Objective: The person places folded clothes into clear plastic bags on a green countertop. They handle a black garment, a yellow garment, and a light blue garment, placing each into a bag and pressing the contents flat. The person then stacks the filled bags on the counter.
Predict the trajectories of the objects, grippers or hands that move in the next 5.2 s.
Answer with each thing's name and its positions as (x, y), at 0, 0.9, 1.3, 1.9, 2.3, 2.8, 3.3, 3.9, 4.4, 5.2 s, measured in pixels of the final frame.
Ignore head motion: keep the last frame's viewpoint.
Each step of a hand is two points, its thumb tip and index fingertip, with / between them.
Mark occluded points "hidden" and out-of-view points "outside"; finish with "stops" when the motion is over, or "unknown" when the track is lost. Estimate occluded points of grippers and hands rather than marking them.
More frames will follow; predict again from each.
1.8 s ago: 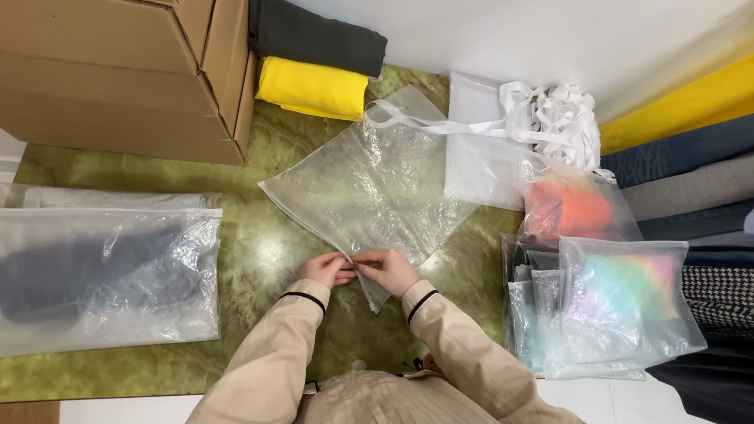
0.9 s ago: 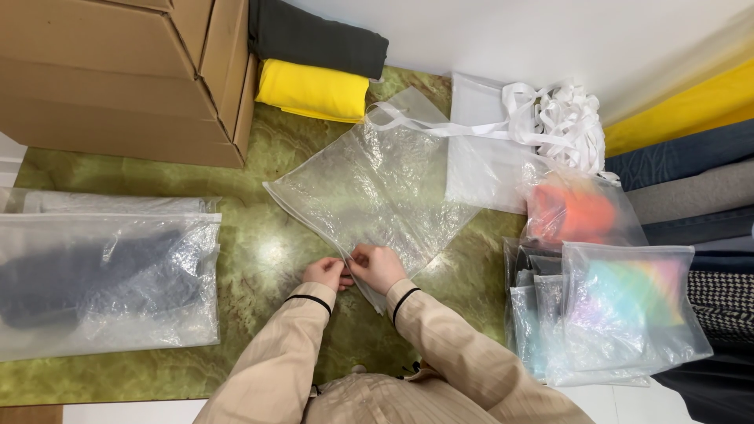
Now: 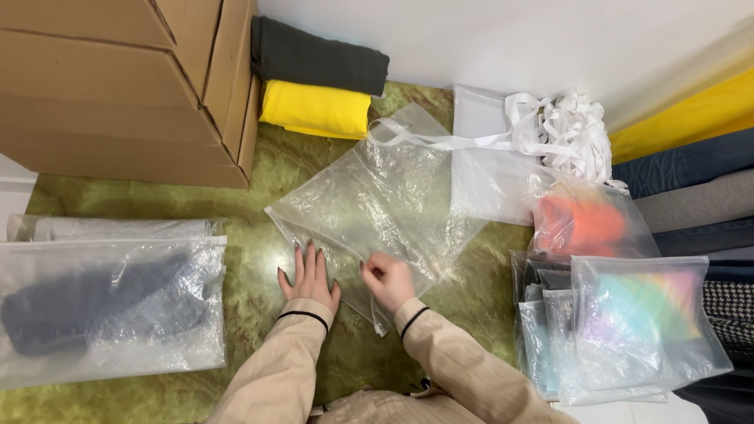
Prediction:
clear plastic zip bag: (379, 212) (406, 196) (410, 190) (406, 187) (405, 185) (405, 184) (402, 191) (404, 209) stops
rolled black garment: (320, 58) (320, 58) (320, 58) (320, 58) (321, 60) (323, 57) (300, 128) (279, 297) (292, 302) (304, 309)
left hand: (332, 283)/(321, 254) (304, 151)/(308, 144) (314, 128)/(323, 88) (330, 110)/(333, 83) (311, 70)/(322, 33) (315, 68)/(323, 50) (294, 146)/(280, 128) (304, 321)/(275, 310) (330, 292)/(277, 267) (330, 308)/(305, 291)
right hand: (362, 271)/(367, 276) (410, 222)/(417, 242) (400, 225)/(406, 241) (396, 224)/(399, 238) (396, 223)/(402, 238) (395, 220)/(403, 236) (395, 226)/(398, 242) (388, 253)/(400, 273) (381, 264)/(389, 267) (378, 266)/(382, 265)

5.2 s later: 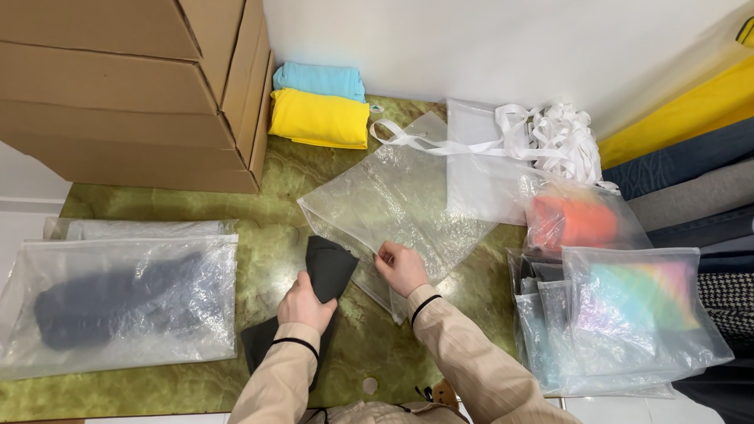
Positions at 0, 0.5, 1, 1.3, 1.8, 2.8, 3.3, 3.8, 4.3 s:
clear plastic zip bag: (398, 210) (398, 214) (408, 225) (402, 222) (398, 211) (402, 202) (382, 223) (378, 231) (381, 231)
rolled black garment: (309, 304) (329, 284) (361, 252) (382, 228) (405, 223) (440, 194) stops
left hand: (333, 302)/(309, 287) (356, 282)/(336, 257) (388, 228)/(359, 219) (388, 196)/(374, 207) (410, 208)/(373, 208) (414, 214)/(411, 209) (300, 288)/(304, 296) (342, 321)/(340, 337) (373, 349)/(369, 360)
right hand: (377, 262)/(381, 261) (385, 260)/(389, 263) (371, 281)/(381, 285) (366, 282)/(379, 292) (371, 282)/(382, 291) (370, 275)/(378, 279) (341, 294)/(354, 299) (412, 306)/(413, 313) (379, 343)/(373, 357)

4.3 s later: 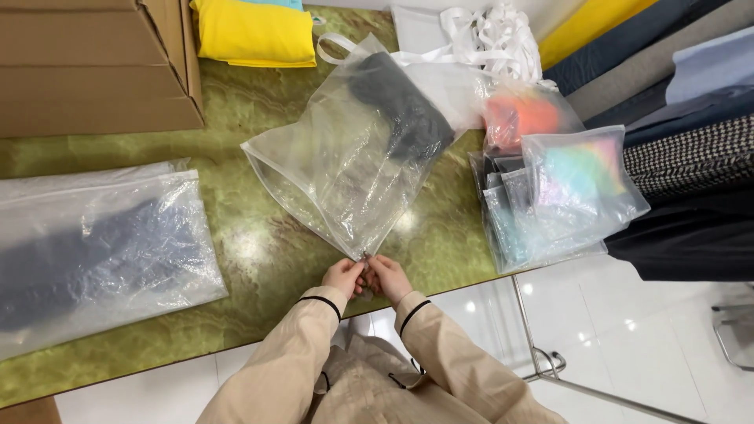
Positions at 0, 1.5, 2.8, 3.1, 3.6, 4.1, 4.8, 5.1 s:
clear plastic zip bag: (353, 151) (367, 148) (373, 155) (373, 156) (371, 158) (369, 160) (372, 159) (362, 173)
left hand: (365, 264)/(363, 275) (386, 248)/(382, 265) (347, 224)/(351, 243) (340, 214)/(343, 233) (312, 207)/(315, 225) (298, 194)/(293, 211) (262, 179)/(271, 193) (282, 213)/(285, 225)
right hand: (370, 257)/(367, 271) (391, 252)/(394, 266) (406, 261)/(414, 275) (408, 258)/(419, 274) (415, 260)/(426, 276) (422, 256)/(438, 278) (421, 258)/(434, 278) (415, 282)/(423, 297)

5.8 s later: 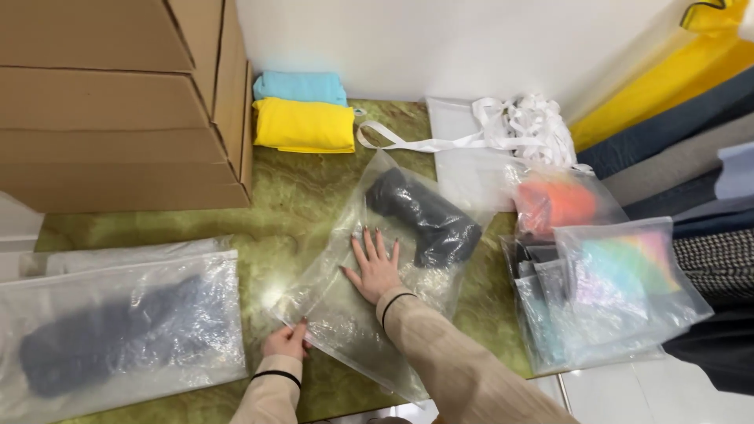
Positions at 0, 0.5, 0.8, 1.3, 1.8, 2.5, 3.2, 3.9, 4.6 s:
clear plastic zip bag: (386, 271) (390, 267) (385, 266) (380, 269) (387, 274) (394, 273) (416, 253) (428, 222) (403, 257)
rolled black garment: (424, 216) (424, 216) (424, 216) (424, 216) (424, 216) (424, 216) (427, 223) (420, 232) (400, 265)
left hand: (305, 322)/(309, 340) (291, 312)/(288, 329) (282, 318)/(290, 326) (277, 319)/(284, 329) (283, 316)/(288, 333) (283, 314)/(280, 324) (300, 252)/(302, 258) (363, 201)/(340, 189) (341, 267)/(333, 284)
right hand: (342, 267)/(352, 237) (344, 267)/(355, 235) (329, 263)/(333, 235) (352, 273)/(358, 243) (403, 305)/(411, 276) (464, 357)/(458, 316) (469, 311)/(465, 307) (478, 247)/(475, 258) (469, 274)/(471, 286)

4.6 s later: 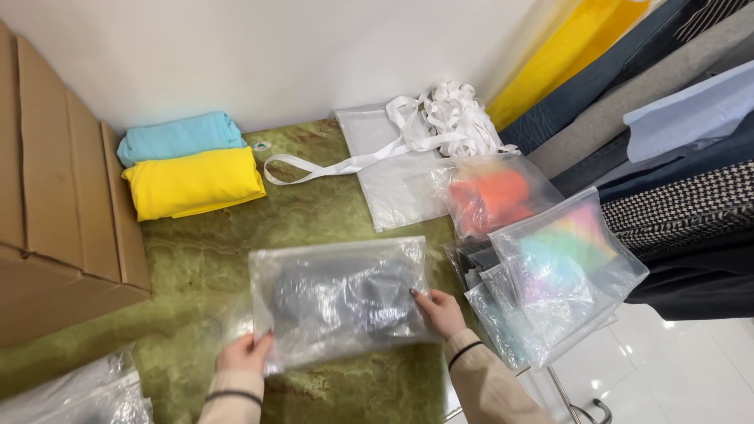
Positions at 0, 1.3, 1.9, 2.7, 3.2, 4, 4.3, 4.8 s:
clear plastic zip bag: (339, 300) (343, 316) (351, 313) (359, 309) (364, 301) (360, 350) (274, 361) (137, 397)
rolled black garment: (344, 300) (342, 304) (348, 306) (352, 310) (358, 303) (357, 367) (264, 383) (109, 417)
left hand: (271, 335)/(267, 357) (336, 293)/(320, 264) (340, 296)/(323, 265) (318, 315)/(289, 286) (286, 311)/(275, 313) outside outside outside
right hand: (414, 296)/(418, 307) (345, 285)/(355, 257) (345, 290)/(354, 261) (376, 292)/(387, 266) (401, 282)/(410, 283) (414, 362)/(421, 370) (308, 405)/(315, 394) outside

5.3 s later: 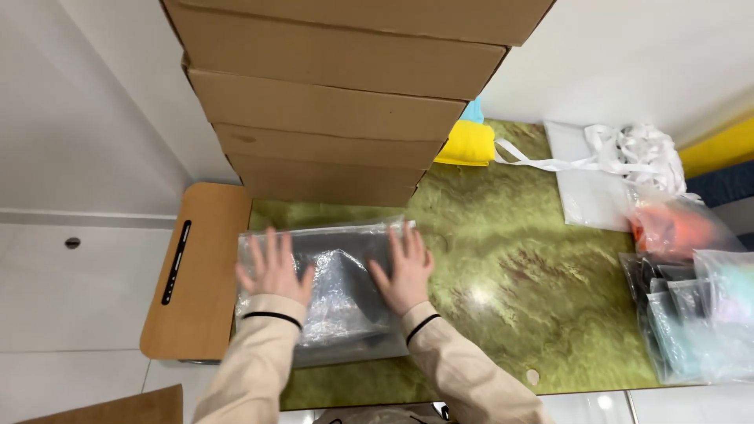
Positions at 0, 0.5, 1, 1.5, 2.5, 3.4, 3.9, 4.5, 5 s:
clear plastic zip bag: (330, 285) (330, 292) (312, 286) (277, 275) stops
rolled black garment: (330, 280) (332, 282) (317, 275) (279, 275) stops
clear plastic zip bag: (594, 177) (594, 177) (594, 177) (594, 177) (593, 178) (593, 177) (612, 166) (615, 180) (618, 153)
left hand: (310, 266)/(286, 235) (337, 272)/(317, 239) (335, 273)/(314, 240) (452, 264)/(440, 242) (522, 250)/(508, 227) (521, 250)/(507, 228) (516, 247)/(503, 232) (510, 248)/(495, 250) (546, 259)/(540, 278)
right hand: (370, 262)/(389, 228) (352, 272)/(365, 238) (367, 272)/(372, 241) (509, 261)/(514, 252) (576, 221)/(578, 210) (585, 207)/(581, 206) (633, 183)/(624, 182) (738, 166)/(725, 168) outside

